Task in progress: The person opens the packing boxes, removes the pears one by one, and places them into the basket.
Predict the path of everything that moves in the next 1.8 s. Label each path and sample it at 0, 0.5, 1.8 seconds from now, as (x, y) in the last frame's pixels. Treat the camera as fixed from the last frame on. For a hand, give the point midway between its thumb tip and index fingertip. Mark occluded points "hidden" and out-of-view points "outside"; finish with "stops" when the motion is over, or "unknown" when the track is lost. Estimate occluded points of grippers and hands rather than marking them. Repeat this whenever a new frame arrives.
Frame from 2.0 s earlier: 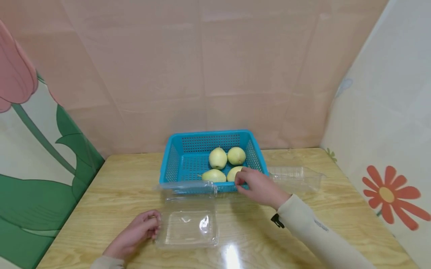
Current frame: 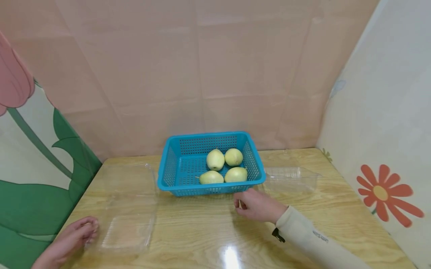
clear plastic clamshell box: (127, 217) (132, 206) (139, 189)
left hand: (105, 225) (112, 212) (121, 200)

